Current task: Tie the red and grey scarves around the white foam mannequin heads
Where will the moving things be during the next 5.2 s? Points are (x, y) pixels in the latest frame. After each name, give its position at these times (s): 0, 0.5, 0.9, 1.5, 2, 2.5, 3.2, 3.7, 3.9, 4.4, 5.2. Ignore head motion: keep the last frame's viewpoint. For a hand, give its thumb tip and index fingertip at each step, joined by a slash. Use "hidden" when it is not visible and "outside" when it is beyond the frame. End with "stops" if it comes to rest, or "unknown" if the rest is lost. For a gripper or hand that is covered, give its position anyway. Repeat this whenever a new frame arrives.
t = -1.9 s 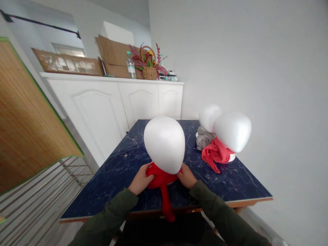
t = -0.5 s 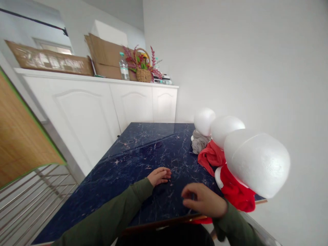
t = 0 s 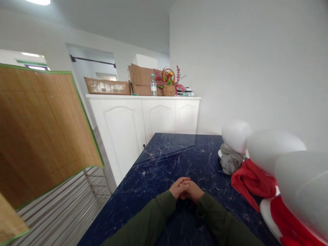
left hand: (189, 187)/(190, 181) (188, 184)/(189, 181) (187, 184)/(189, 181) (188, 184)/(189, 181) (188, 184)/(189, 181) (185, 189)/(190, 181) (185, 199)/(189, 184) (187, 195)/(190, 181) (188, 194)/(190, 182) (189, 195)/(192, 184) (186, 199)/(193, 187)
right hand: (179, 187)/(180, 191) (177, 184)/(178, 191) (177, 184)/(178, 192) (177, 183)/(177, 192) (177, 184)/(177, 191) (181, 181)/(180, 192) (183, 194)/(182, 196) (184, 194)/(183, 194) (185, 194)/(184, 194) (185, 190)/(185, 192) outside

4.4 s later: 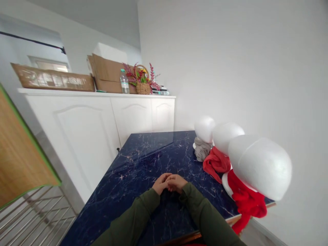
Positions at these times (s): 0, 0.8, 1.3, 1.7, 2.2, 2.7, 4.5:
white foam mannequin head: (258, 167) (258, 167) (258, 167) (248, 166) (186, 146) (170, 147) (172, 151)
bright red scarf: (247, 200) (247, 200) (246, 203) (246, 205) (179, 173) (170, 176) (140, 178)
left hand: (170, 185)/(172, 175) (167, 190)/(173, 178) (201, 202)/(204, 189) (246, 216)/(234, 182) (184, 178)/(173, 156) (163, 170)/(162, 167) unknown
right hand: (166, 182)/(166, 184) (233, 211)/(235, 209) unknown

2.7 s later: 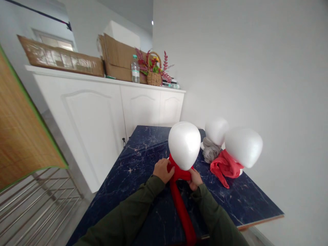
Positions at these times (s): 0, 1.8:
bright red scarf: (179, 175) (149, 175)
right hand: (186, 168)/(186, 167) (156, 188)/(152, 180)

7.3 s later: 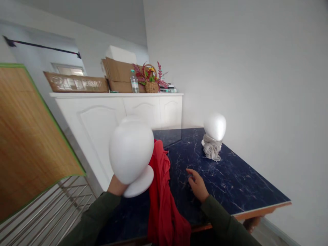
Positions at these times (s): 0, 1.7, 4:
white foam mannequin head: (132, 154) (125, 153) (125, 153)
white foam mannequin head: (214, 129) hidden (202, 154)
grey scarf: (212, 148) hidden (197, 186)
left hand: (135, 171)/(132, 161) (184, 208)/(188, 194) (167, 169)/(169, 170)

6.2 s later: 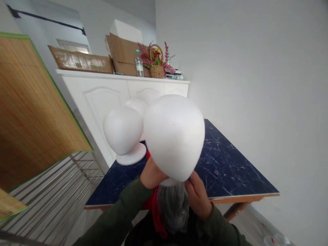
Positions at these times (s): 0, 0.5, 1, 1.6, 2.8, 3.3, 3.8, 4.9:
white foam mannequin head: (174, 139) (102, 170) (97, 167) (97, 167) (97, 167) (104, 169) (199, 128) (200, 136)
grey scarf: (173, 204) (173, 204) (173, 204) (173, 204) (173, 204) (173, 204) (173, 204) (171, 173)
left hand: (173, 169)/(171, 154) (111, 196)/(120, 186) (174, 221)/(185, 212) (191, 185)/(190, 172) unknown
right hand: (187, 180)/(182, 166) (180, 174)/(175, 169) (186, 176)/(182, 173) (182, 180)/(179, 177) (184, 179)/(181, 175) (123, 216)/(136, 160) (192, 145)/(200, 133) (173, 150)/(170, 151)

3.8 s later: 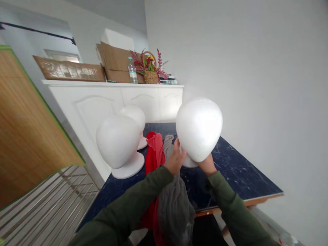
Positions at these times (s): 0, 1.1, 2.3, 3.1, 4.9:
white foam mannequin head: (198, 132) (199, 139) stops
grey scarf: (175, 196) (172, 182) (197, 179) (190, 180) (215, 151)
left hand: (183, 153)/(178, 138) (172, 162)/(168, 151) (173, 140)/(178, 142) (191, 156)/(198, 161) (175, 143)/(180, 147)
right hand: (193, 150)/(200, 137) (173, 156)/(170, 158) (224, 197)/(223, 214) (199, 192)/(196, 179) unknown

